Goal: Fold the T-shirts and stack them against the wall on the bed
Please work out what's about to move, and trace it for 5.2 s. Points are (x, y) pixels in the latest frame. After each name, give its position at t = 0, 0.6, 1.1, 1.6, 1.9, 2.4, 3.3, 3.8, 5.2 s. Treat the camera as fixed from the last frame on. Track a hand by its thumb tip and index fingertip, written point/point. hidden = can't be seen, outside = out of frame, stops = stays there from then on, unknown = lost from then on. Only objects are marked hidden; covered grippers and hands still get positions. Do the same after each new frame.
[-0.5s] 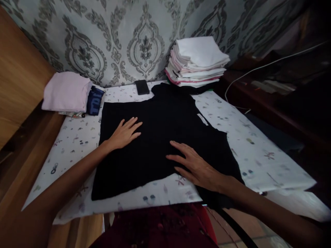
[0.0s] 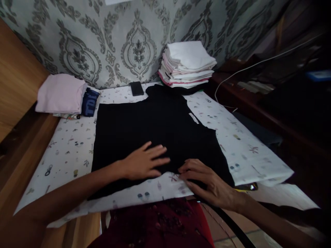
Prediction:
black T-shirt: (155, 136) (153, 139) (154, 139) (157, 137) (156, 134) (155, 131) (153, 130) (154, 130) (154, 142)
left hand: (160, 177)/(168, 160) (141, 180)/(144, 187) (166, 206)/(180, 188) (150, 96)/(150, 99) (153, 92)/(152, 92) (145, 95)/(142, 96) (119, 104)/(116, 104) (114, 106)/(112, 105) (100, 120)/(104, 118)
right hand: (187, 181)/(180, 181) (207, 183)/(203, 188) (228, 168)/(221, 163) (159, 114)/(156, 112) (165, 106)/(163, 103) (169, 103)/(167, 99) (158, 90)/(158, 87) (165, 81)/(164, 78) (188, 104)/(189, 100)

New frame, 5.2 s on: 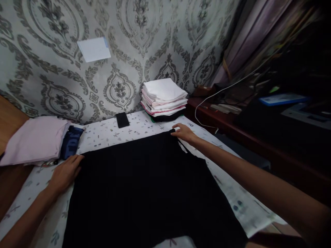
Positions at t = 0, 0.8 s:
left hand: (79, 164)/(84, 160) (79, 160)/(84, 152)

